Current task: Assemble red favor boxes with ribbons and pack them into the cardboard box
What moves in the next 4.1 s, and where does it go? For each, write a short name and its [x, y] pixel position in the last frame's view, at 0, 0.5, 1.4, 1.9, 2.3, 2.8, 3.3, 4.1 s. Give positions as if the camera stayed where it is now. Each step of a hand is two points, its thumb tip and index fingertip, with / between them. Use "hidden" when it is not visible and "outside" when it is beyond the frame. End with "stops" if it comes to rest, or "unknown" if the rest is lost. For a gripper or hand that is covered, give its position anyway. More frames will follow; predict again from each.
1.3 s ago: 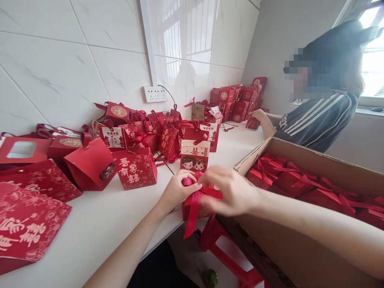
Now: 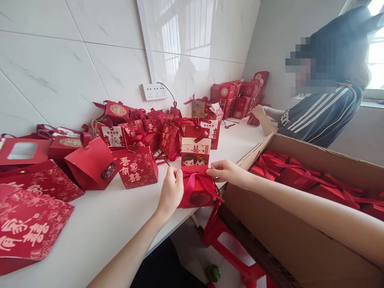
red favor box with ribbon bow: [197, 189] [199, 188] [200, 187] [200, 187] [201, 187] [198, 185] [200, 183] [247, 176]
left hand: [179, 169]/[179, 177] [183, 171]/[181, 180] [199, 172]/[203, 174] [199, 174]/[204, 174] [197, 175]/[202, 168] [186, 165]/[186, 173] [181, 163]/[184, 168] [192, 175]/[190, 184]
right hand: [204, 172]/[218, 174] [199, 186]/[199, 168] [206, 211]/[208, 209] [212, 192]/[224, 204] [213, 194]/[232, 208] [205, 170]/[215, 176] [207, 194]/[201, 158] [257, 196]/[259, 170]

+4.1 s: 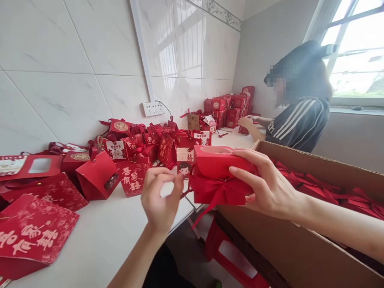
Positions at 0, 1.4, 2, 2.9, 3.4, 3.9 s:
red favor box with ribbon bow: [221, 176] [288, 174] [290, 176] [287, 187] [289, 193] [325, 181]
left hand: [180, 177]/[179, 184] outside [241, 185]/[242, 173] [225, 171]/[223, 154] [301, 227]/[311, 227] [284, 222]/[286, 208]
right hand: [231, 192]/[226, 170] [312, 170]/[285, 174] [294, 199]/[307, 163] [306, 202]/[295, 180] [301, 213]/[302, 178] [355, 174]/[321, 180]

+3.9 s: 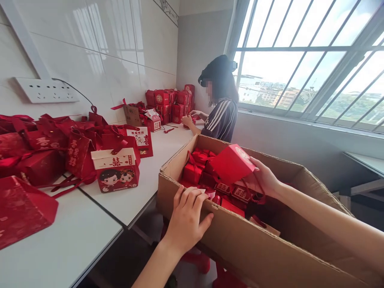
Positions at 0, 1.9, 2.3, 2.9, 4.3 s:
red floral favor box with gold characters: hidden hidden hidden outside [158, 255]
left hand: [209, 211]/[211, 198] [217, 224]/[211, 200] unknown
right hand: [247, 158]/[232, 165] [192, 177]/[181, 174] unknown

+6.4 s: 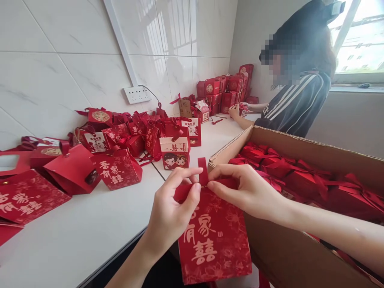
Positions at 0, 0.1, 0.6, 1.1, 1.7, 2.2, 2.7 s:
red floral favor box with gold characters: [213, 232] [214, 234] [204, 178] [213, 176] [257, 156] [232, 182] [231, 177]
left hand: [196, 183]/[201, 172] [196, 182]/[198, 171] [183, 195]/[172, 163] [192, 180]/[182, 160] [229, 189]/[232, 172] [233, 172]/[233, 169] [230, 171]/[231, 160]
right hand: [210, 184]/[207, 190] [210, 184]/[207, 189] [231, 149]/[226, 152] [223, 157]/[218, 159] [263, 135]/[266, 139] [227, 167]/[228, 170] [261, 193]/[248, 191]

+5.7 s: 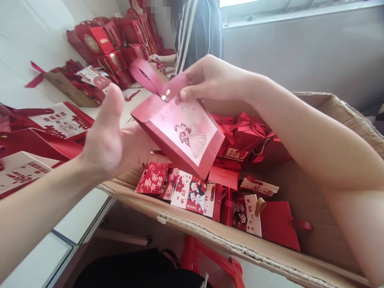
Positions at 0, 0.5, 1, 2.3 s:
red floral favor box with gold characters: [153, 179] [153, 179] [153, 179] [156, 146]
red favor box with pink wedding picture: [183, 132] [144, 136] [295, 207] [245, 213]
red and white favor box with cartoon couple: [193, 194] [193, 194] [193, 194] [192, 175]
left hand: [148, 111]/[179, 133] [116, 138]/[135, 125] [177, 202]/[182, 194] [180, 160]/[172, 148]
right hand: [177, 100]/[173, 99] [181, 127]/[176, 108] [296, 177]/[293, 172] [180, 148]/[186, 150]

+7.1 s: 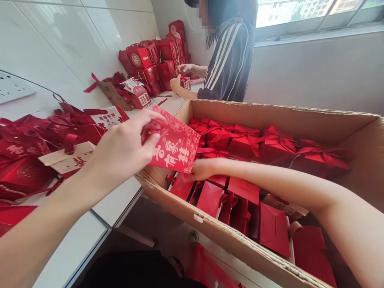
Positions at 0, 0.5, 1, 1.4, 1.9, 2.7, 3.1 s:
red floral favor box with gold characters: [174, 144] [174, 144] [178, 158] [180, 165] [175, 177] [182, 155] [182, 157]
left hand: [155, 136]/[160, 118] [157, 134]/[152, 104] [131, 152]/[140, 144] [126, 155]/[135, 146] [151, 173]/[162, 172] [145, 125]/[145, 136] [162, 144]/[165, 139]
right hand: [188, 189]/[183, 175] [191, 142]/[176, 119] unknown

